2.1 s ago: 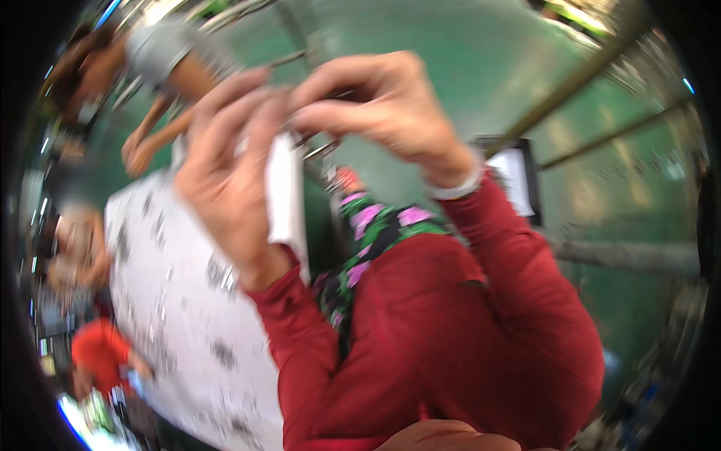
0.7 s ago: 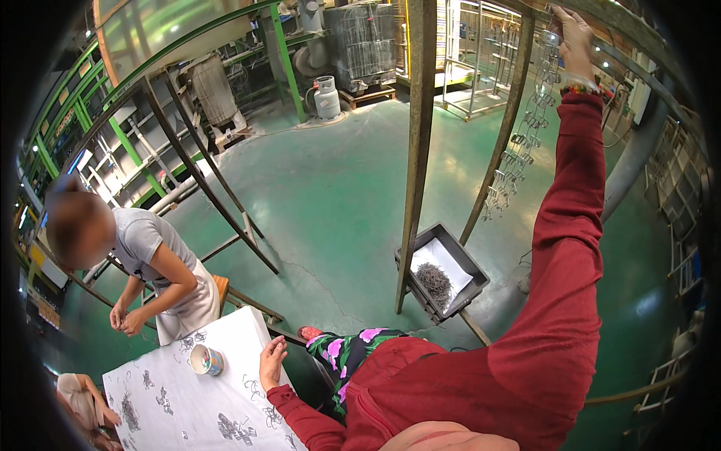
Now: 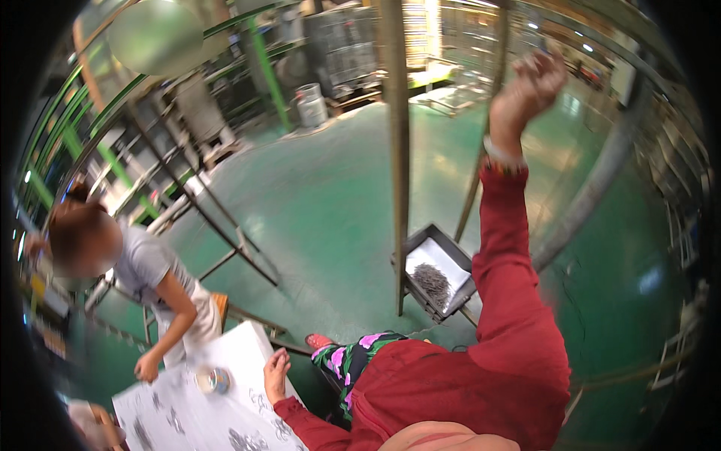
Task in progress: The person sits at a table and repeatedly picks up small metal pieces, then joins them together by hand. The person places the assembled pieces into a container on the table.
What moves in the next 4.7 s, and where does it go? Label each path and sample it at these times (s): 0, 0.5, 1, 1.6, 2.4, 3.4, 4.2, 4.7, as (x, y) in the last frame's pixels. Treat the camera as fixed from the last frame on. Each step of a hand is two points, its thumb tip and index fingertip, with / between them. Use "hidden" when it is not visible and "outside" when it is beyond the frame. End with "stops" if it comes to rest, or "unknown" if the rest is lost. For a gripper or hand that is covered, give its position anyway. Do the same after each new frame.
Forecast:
short chain of metal hooks and buckles: hidden hidden hidden (272, 435) (277, 432) (264, 427) (266, 419) (270, 399)
left hand: (284, 354)/(284, 348) (295, 423)/(308, 435) outside outside (276, 436)/(277, 436) (275, 430)/(274, 432) outside outside
right hand: (533, 60)/(555, 52) (291, 187)/(299, 156) (250, 216)/(248, 207) (271, 429)/(265, 428) (279, 429)/(276, 431) (263, 423)/(258, 423) (264, 411)/(259, 411) (269, 392)/(264, 392)

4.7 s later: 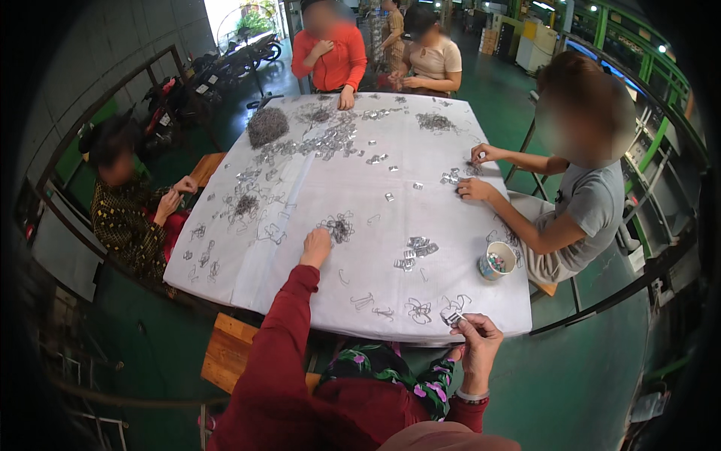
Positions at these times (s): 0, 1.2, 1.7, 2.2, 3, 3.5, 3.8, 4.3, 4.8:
short chain of metal hooks and buckles: (454, 319) (467, 346) (456, 345) (449, 346) (458, 349) (457, 351) (458, 350) (466, 339) (463, 351)
small square metal buckle: hidden hidden hidden (443, 262) (453, 283) (454, 281) stops
left hand: (323, 236)/(324, 237) (462, 348)/(464, 343) (453, 348)/(453, 343) (444, 348)/(445, 344) (455, 350)/(456, 347) (454, 352)/(456, 349) (456, 351)/(458, 347) (456, 347)/(456, 342) (332, 242)/(326, 243)
right hand: (463, 323)/(465, 318) (464, 351)/(467, 350) (470, 286)/(467, 279) (444, 266)/(443, 256) (460, 281)/(458, 273) (456, 286)/(456, 277) (467, 300)/(470, 296) (475, 340)/(480, 335) (475, 352)/(479, 349)

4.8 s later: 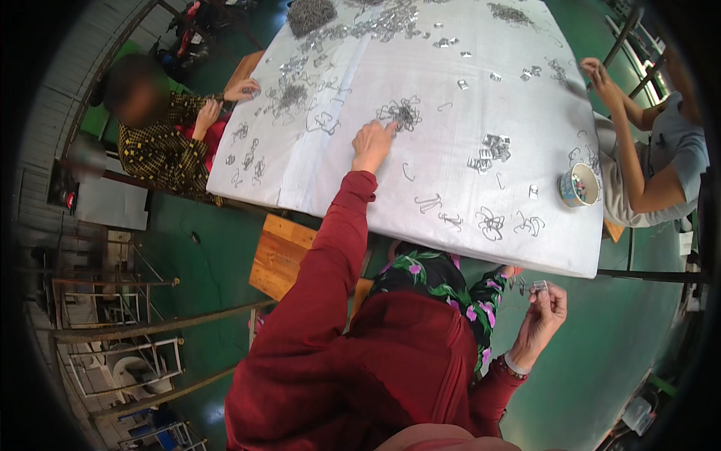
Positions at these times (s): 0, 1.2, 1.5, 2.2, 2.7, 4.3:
short chain of metal hooks and buckles: (531, 286) (522, 290) (525, 285) (496, 279) (511, 271) (520, 274)
small square metal buckle: (534, 193) (534, 193) (534, 193) (530, 215) (525, 233) hidden
left hand: (392, 132)/(385, 133) (522, 284)/(524, 279) (525, 282)/(526, 277) (496, 274)/(498, 272) (510, 265)/(512, 263) (515, 272)/(519, 264)
right hand: (543, 291)/(547, 288) (526, 294)/(530, 291) (524, 290)/(528, 289) (530, 190)/(528, 186) (532, 241)/(532, 231) (521, 279)/(528, 272)

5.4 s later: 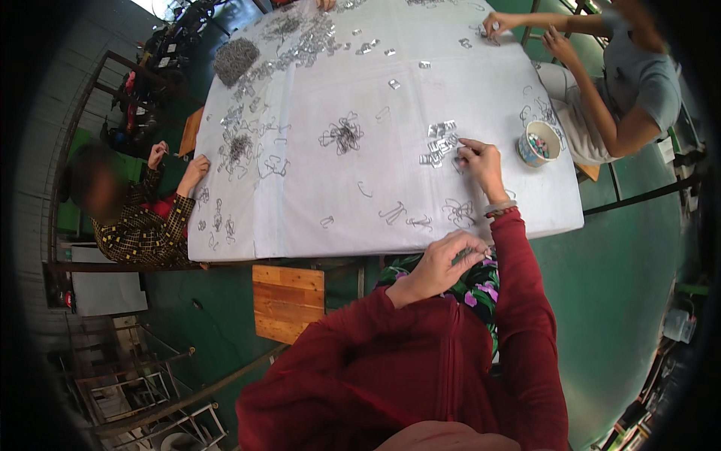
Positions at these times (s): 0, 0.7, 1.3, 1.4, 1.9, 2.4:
short chain of metal hooks and buckles: (489, 253) (500, 234) (488, 246) (488, 246) (494, 248) (496, 253)
left hand: (477, 255)/(478, 251) (491, 242)/(490, 236) (337, 143)/(334, 145) (334, 142)/(332, 144) (475, 215)/(475, 210) (495, 249)/(494, 244)
right hand: (463, 153)/(461, 139) (508, 232)/(510, 221) (504, 246)/(508, 238) (504, 246)/(508, 238) (509, 251)/(513, 240) (501, 258)/(503, 252)

